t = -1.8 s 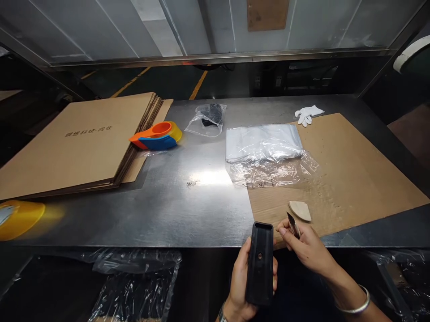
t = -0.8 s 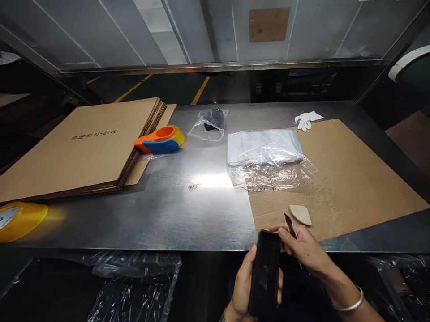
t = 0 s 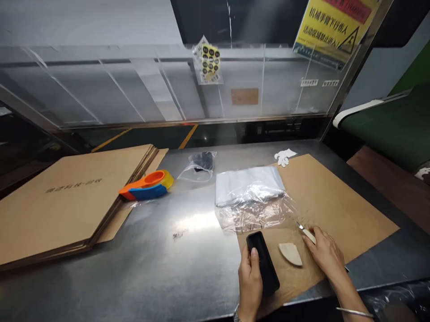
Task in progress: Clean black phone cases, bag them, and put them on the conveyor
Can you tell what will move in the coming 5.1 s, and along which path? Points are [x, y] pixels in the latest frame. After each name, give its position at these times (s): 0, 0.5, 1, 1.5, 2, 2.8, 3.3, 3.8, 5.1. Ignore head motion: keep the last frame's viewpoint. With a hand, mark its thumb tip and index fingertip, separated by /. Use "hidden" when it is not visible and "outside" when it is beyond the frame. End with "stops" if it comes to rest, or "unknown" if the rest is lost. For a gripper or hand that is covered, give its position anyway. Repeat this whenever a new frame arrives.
black phone case: [263, 263] [269, 246] [268, 245] [268, 245] [268, 245] [268, 245] [268, 245] [268, 251] [255, 313]
clear plastic bag: hidden hidden hidden [252, 218] [271, 249] [263, 247] [253, 259] [241, 247] [246, 248]
left hand: [255, 249]/[255, 240] [260, 242]/[259, 235] [252, 224]/[252, 217] [247, 221]/[250, 216] [261, 229]/[265, 233] [269, 262]/[263, 262] [245, 255]/[250, 245] [229, 249]/[233, 244] [237, 257]/[235, 250]
right hand: [308, 235]/[309, 231] [275, 216]/[266, 214] [260, 208]/[259, 209] [253, 213]/[255, 213] [267, 231]/[266, 242] [260, 260]/[267, 264] [259, 256]/[262, 263] [271, 268]/[274, 277] outside

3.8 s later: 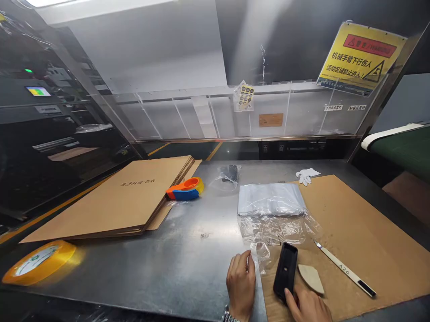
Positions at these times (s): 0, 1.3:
black phone case: [286, 271] outside
left hand: [249, 257]/[252, 253] [255, 266]/[254, 260]
right hand: [288, 291]/[292, 302] outside

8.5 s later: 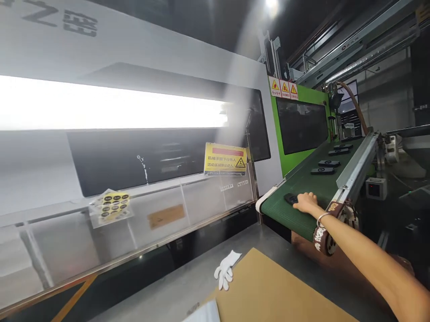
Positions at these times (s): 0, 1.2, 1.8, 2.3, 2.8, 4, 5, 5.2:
right hand: [291, 199]/[293, 197] outside unknown

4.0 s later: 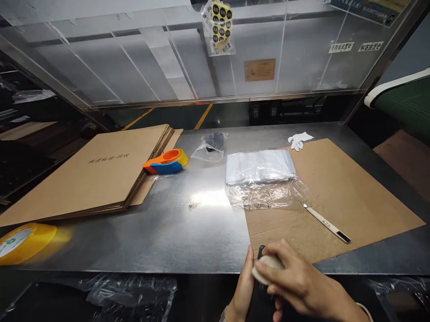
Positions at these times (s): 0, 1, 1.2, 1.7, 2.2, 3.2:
black phone case: [261, 267] [253, 268] [251, 265] [259, 271] [274, 286] [276, 285]
beige wedge-shaped pad: [269, 268] [275, 277] [264, 300] [293, 223] [298, 224] [298, 224]
left hand: [255, 246]/[274, 287] [244, 237]/[256, 237] [244, 237]/[257, 242] [261, 253]/[259, 234] [283, 294]/[274, 254] [281, 292]/[272, 255]
right hand: [272, 288]/[253, 270] [275, 295]/[263, 273] [264, 310]/[256, 294] [292, 228]/[289, 215] [281, 272]/[274, 260] [281, 270]/[277, 264]

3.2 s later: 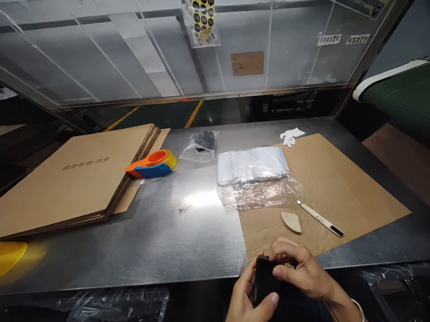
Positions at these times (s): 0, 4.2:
black phone case: [270, 288] [194, 291]
cream-handled utility knife: [320, 218] [243, 314]
left hand: [276, 295]/[266, 255] [166, 304]/[156, 273]
right hand: [275, 273]/[271, 266] outside/[244, 297]

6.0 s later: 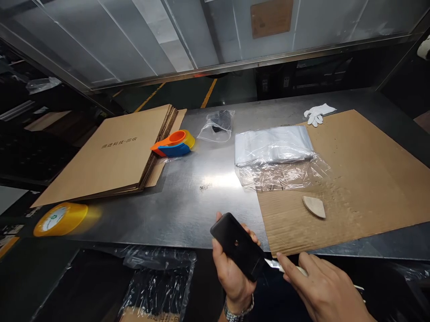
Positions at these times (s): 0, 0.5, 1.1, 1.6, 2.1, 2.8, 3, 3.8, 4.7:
black phone case: [237, 246] [239, 247] [241, 245] [244, 245] [243, 244] [269, 251] [271, 253] [284, 277] [280, 273]
cream-handled utility knife: [289, 269] [288, 274] [288, 271] [288, 271] [289, 304] [285, 271] [286, 274] [296, 243] [313, 228]
left hand: [217, 235]/[221, 213] [218, 236]/[222, 213] [223, 230]/[228, 211] [227, 226]/[232, 209] [222, 231]/[229, 210] [259, 225]/[277, 240] [261, 227]/[279, 242] [272, 238]/[294, 253] [268, 238]/[290, 243]
right hand: [293, 273]/[278, 255] [292, 280]/[278, 259] [292, 275]/[281, 262] [291, 273]/[291, 278] [279, 285]/[284, 313] [272, 285]/[279, 282] [274, 284]/[281, 283] [279, 256]/[275, 235] [297, 225]/[305, 240]

